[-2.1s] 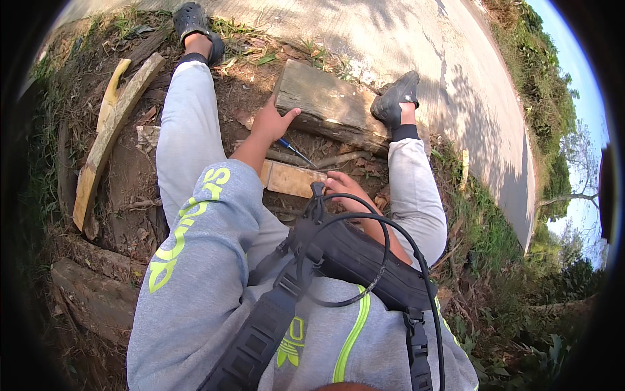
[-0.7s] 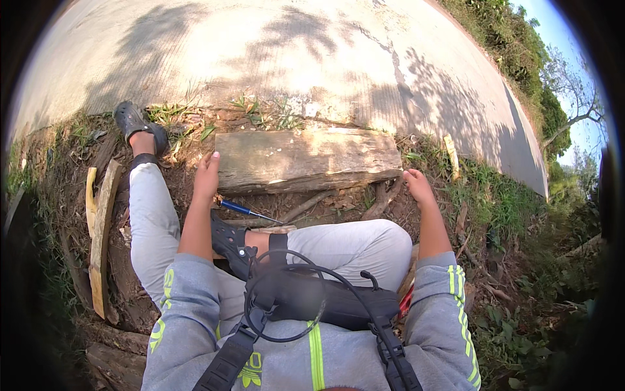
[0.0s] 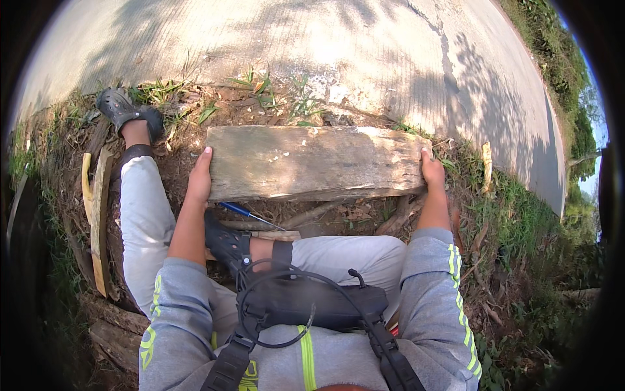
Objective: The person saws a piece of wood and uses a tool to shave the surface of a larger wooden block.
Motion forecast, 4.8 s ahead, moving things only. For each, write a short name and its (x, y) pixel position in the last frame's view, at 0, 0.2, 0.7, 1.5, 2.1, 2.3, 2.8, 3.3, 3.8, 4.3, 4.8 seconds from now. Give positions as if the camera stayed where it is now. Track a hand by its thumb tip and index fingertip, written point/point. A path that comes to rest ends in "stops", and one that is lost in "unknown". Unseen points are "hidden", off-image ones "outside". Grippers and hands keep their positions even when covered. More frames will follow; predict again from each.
large weathered wooden block: (317, 162) (328, 162) (388, 167) (407, 178) (411, 182) stops
short pale wood block: (276, 237) (276, 237) (276, 237) (276, 237) (276, 237) (276, 237) (276, 237) (272, 234) (269, 234) (273, 250) (247, 247)
rough brown branch piece: (400, 217) (400, 217) (400, 217) (403, 225) (463, 262) (455, 265) (445, 269) (441, 274) (438, 278) stops
left hand: (208, 148)/(216, 150) (213, 139)/(229, 144) (316, 139)/(305, 129) (329, 183)/(333, 152) (330, 186)/(341, 155) (324, 192)/(331, 155) (183, 203)/(173, 187) (234, 230)/(235, 220) (232, 236)/(232, 219) (239, 264)/(233, 226) (209, 265)/(204, 217)
right hand: (423, 148)/(432, 164) (438, 155)/(438, 172) (456, 177)/(475, 171) (378, 234)/(384, 219) (457, 270)/(466, 251) (450, 290)/(465, 269) (432, 303)/(441, 284) (445, 313)/(451, 294) (438, 314)/(447, 296) (402, 298)/(416, 289) (420, 314)/(433, 302)

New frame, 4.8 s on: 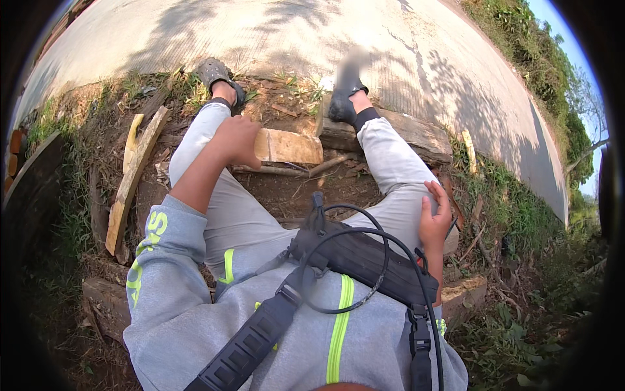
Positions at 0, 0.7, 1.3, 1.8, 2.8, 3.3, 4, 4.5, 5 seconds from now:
short pale wood block: (285, 147) (314, 121) (308, 125) (306, 123) (305, 126) (302, 126) (300, 125) (301, 125) (307, 125)
hand saw with red handle: (429, 251) (429, 251) (429, 251) (432, 252) (478, 148) (332, 133) (318, 127) (316, 126) (316, 120)
left hand: (252, 166)/(255, 130) (298, 135)/(302, 110) (298, 139)/(296, 115) (293, 136)/(289, 112) (281, 125)/(284, 131) (280, 126)/(283, 132) (279, 122)/(268, 110) (297, 124)/(290, 114) (296, 124)/(294, 115)
right hand: (425, 198)/(431, 183) (403, 206)/(407, 188) (391, 124)/(393, 111) (435, 245)/(441, 246) (482, 185)/(489, 174) (326, 151)/(326, 145) (316, 146)/(318, 143) (319, 140)/(321, 138) (326, 124)/(327, 119)

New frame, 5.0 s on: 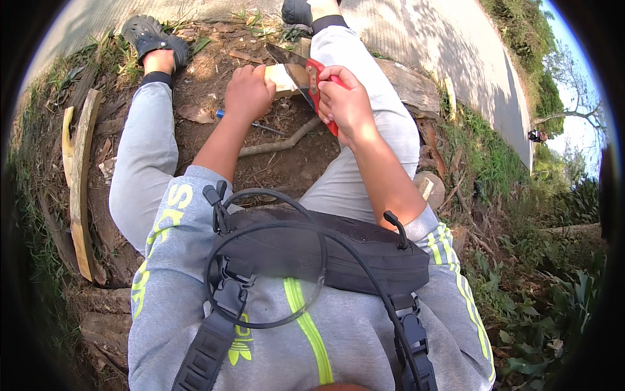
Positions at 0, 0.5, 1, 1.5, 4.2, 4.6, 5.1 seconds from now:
short pale wood block: (281, 78) (276, 82) (269, 81) (271, 81) (299, 92) stops
hand saw with red handle: (308, 83) (315, 85) (326, 96) (328, 104) (332, 110) stops
black smartphone: hidden hidden hidden hidden (441, 277) (395, 285) (391, 284)
left hand: (268, 80)/(263, 67) (263, 83)/(258, 70) (267, 83)/(260, 75) (267, 83)/(261, 74) (80, 14)/outside (153, 69)/(154, 65) (141, 80)/(141, 75)
right hand: (320, 86)/(322, 79) (346, 82)/(347, 76) (374, 100)/(376, 93) (374, 117)/(376, 111) (363, 127)/(392, 89) (410, 276)/(417, 284) (394, 274)/(395, 281)

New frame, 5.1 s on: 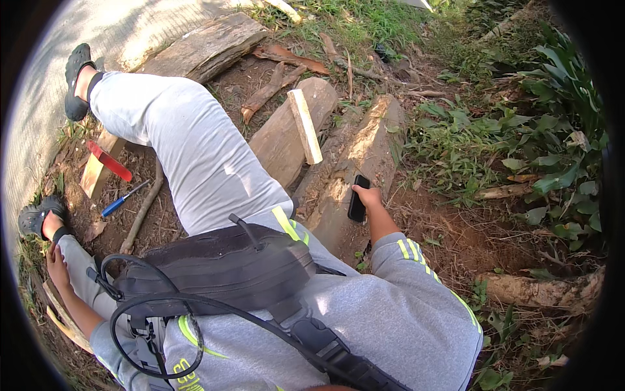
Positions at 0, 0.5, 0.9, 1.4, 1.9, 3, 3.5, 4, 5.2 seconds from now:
black smartphone: (358, 198) (359, 197) (369, 201) (387, 115) (383, 95) hidden (384, 88) (382, 85) (386, 78)
right hand: (353, 188)/(362, 192) (352, 185)/(357, 188) (356, 198)/(367, 196) (382, 134)/(406, 117) (379, 116)/(408, 94) unknown

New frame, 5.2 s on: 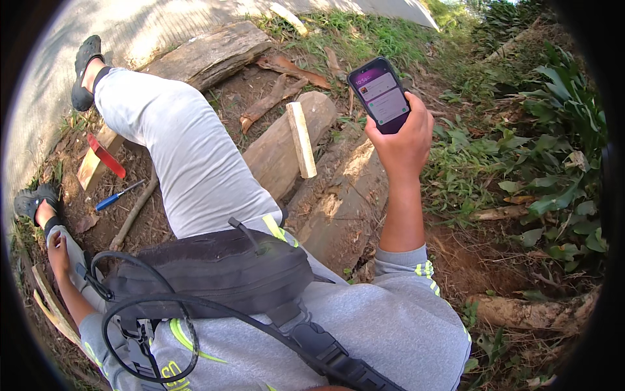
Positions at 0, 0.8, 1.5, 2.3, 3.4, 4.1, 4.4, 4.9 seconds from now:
hand saw with red handle: (104, 156) (104, 156) (104, 156) (97, 144) (95, 140) (99, 144) (99, 147) (85, 148)
left hand: (60, 234)/(57, 230) (53, 221)/(50, 212) (95, 167)/(93, 175) (91, 157)/(87, 165) (91, 162)/(89, 168) (93, 159)/(88, 164) stops
right hand: (375, 118)/(408, 94) (376, 120)/(410, 97) (359, 194)/(373, 187) (109, 161)/(111, 121) (74, 137)/(79, 123) (106, 149)/(106, 129) (109, 156)/(109, 135) (87, 139)/(89, 119)

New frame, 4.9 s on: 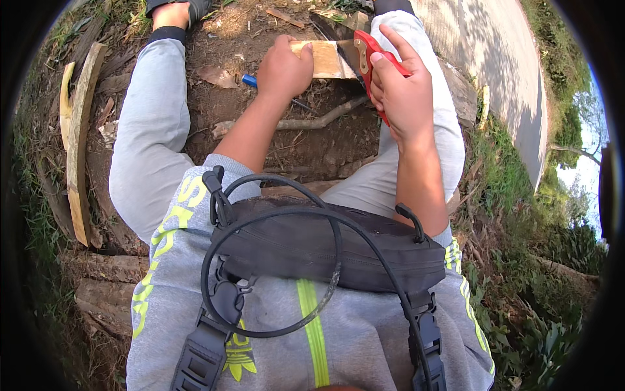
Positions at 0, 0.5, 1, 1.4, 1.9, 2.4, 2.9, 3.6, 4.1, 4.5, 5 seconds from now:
hand saw with red handle: (359, 57) (398, 62) (354, 80) (361, 89) (486, 197) (435, 261) (449, 221) (422, 145) (424, 151) (424, 151) hidden
blue-handled screwdriver: (256, 83) (256, 83) (256, 83) (256, 83) (256, 83) (256, 83) (276, 98) (255, 104) (247, 98) (196, 89) (419, 29)
short pale wooden stick: (435, 213) (435, 213) (435, 213) (435, 213) (435, 213) (435, 213) (435, 213) (435, 213) (434, 205) (440, 197) (515, 143)
left hand: (307, 47)/(289, 42) (296, 46)/(278, 40) (291, 42)/(275, 39) (292, 41)/(276, 38) (274, 31)/(265, 38) (242, 83)/(248, 76) (236, 91)/(239, 79) (209, 102)/(201, 93) (202, 101)/(195, 94) (157, 46)/(158, 48) outside
right hand: (374, 56)/(378, 33) (436, 6)/outside (374, 118)/(379, 88) (379, 137)/(395, 100) (464, 219)/(467, 214) (417, 263)/(418, 263) (424, 240)/(425, 238) (400, 188)/(404, 183) (419, 208)/(439, 211) (425, 207)/(428, 209) (498, 138)/(483, 125)

